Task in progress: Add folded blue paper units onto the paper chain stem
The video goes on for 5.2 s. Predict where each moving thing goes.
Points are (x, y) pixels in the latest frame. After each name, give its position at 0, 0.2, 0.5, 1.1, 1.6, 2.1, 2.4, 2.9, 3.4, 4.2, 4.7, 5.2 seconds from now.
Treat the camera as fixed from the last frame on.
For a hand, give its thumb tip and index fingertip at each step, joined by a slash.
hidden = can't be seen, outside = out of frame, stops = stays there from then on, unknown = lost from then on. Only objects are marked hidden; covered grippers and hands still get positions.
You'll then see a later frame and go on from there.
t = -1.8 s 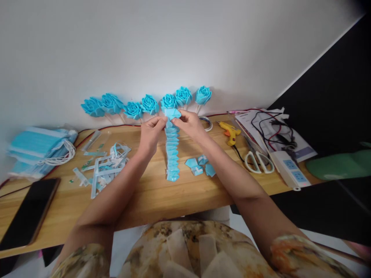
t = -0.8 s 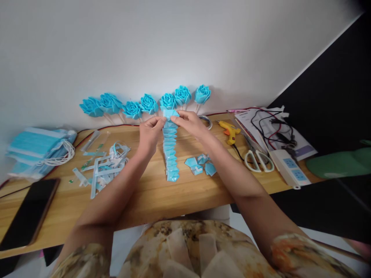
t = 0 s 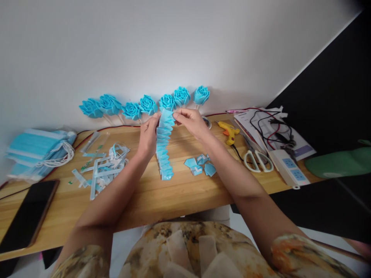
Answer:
long chain of folded blue paper: (163, 144) (163, 143) (164, 144) (165, 144) (170, 141) (169, 139) (172, 138) (170, 136) (171, 134) (173, 132) (170, 131) (171, 129)

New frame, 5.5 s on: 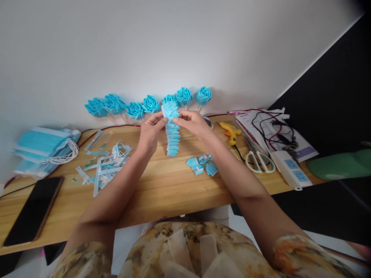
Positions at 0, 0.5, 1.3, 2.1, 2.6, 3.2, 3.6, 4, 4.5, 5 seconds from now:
left hand: (169, 119)/(168, 114) (169, 116)/(170, 113) (165, 112)/(168, 112) (169, 117)/(168, 118) (169, 116)/(170, 121) (169, 116)/(167, 122) (164, 111)/(168, 118) (171, 121)/(172, 113) (167, 117)/(165, 109) (170, 121)/(168, 108)
right hand: (173, 118)/(177, 124) (177, 115)/(180, 122) (176, 115)/(183, 121) (173, 119)/(177, 123) (177, 116)/(187, 122) (179, 109)/(181, 121) (175, 116)/(181, 124) stops

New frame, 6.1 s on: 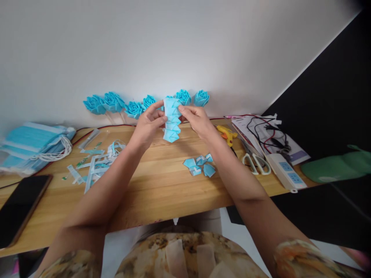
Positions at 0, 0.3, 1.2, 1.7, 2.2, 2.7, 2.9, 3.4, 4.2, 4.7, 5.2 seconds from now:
long chain of folded blue paper: (172, 118) (172, 118) (171, 116) (169, 113) (172, 110) (166, 106) (166, 106) (168, 106) (171, 117) (174, 115) (177, 138)
left hand: (169, 118)/(167, 103) (169, 117)/(166, 102) (169, 119)/(167, 102) (166, 117)/(162, 98) (166, 111)/(164, 98) (165, 115)/(156, 92) (165, 115)/(155, 92) (167, 114)/(158, 92) (168, 116)/(163, 94) (153, 109)/(169, 124) (157, 134)/(168, 135)
right hand: (177, 107)/(179, 120) (172, 116)/(177, 121) (178, 107)/(179, 121) (173, 115)/(179, 124) (172, 117)/(177, 124) (172, 116)/(174, 126) (171, 118)/(174, 127) (174, 113)/(174, 119) (176, 112)/(179, 118) (180, 107)/(183, 114) (185, 138)/(186, 145)

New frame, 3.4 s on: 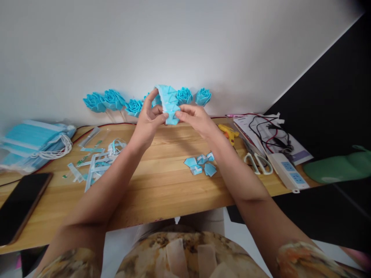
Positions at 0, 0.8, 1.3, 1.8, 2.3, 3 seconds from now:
long chain of folded blue paper: (169, 104) (172, 115) (175, 113) (178, 137) (165, 150) (165, 153)
left hand: (168, 112)/(159, 89) (169, 114)/(165, 92) (154, 107)/(170, 122) (158, 132)/(168, 133) (166, 136)/(167, 129) (157, 132)/(166, 126)
right hand: (176, 111)/(175, 118) (177, 110)/(181, 117) (182, 105)/(184, 112) (186, 137)/(188, 143) (184, 163)/(183, 165) (174, 120)/(178, 125)

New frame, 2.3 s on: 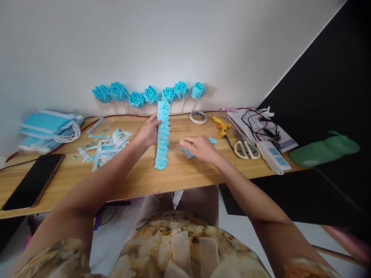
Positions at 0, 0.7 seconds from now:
left hand: (164, 122)/(165, 116) (156, 115)/(164, 113)
right hand: (180, 144)/(179, 147) (171, 107)/(175, 111)

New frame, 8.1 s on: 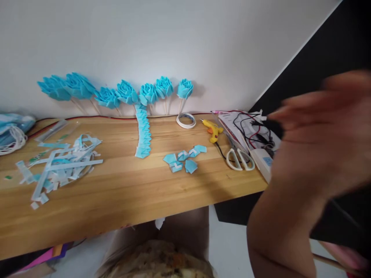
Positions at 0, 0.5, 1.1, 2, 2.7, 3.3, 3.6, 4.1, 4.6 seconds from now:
folded blue paper unit: (170, 158) (170, 158) (170, 158) (150, 155) (141, 147) (139, 146) (137, 147) (131, 149) (131, 149)
folded blue paper unit: (183, 156) (183, 156) (180, 157) (147, 148) (142, 145) (141, 145) (139, 146) (140, 143) (144, 145)
right hand: (278, 122)/(259, 107) (218, 129)/(220, 124) (172, 155)/(171, 155) (148, 151)/(147, 153) (147, 148)/(150, 151) (147, 147)/(152, 153) (147, 147)/(149, 153) (148, 146)/(151, 150) (147, 149)/(148, 153)

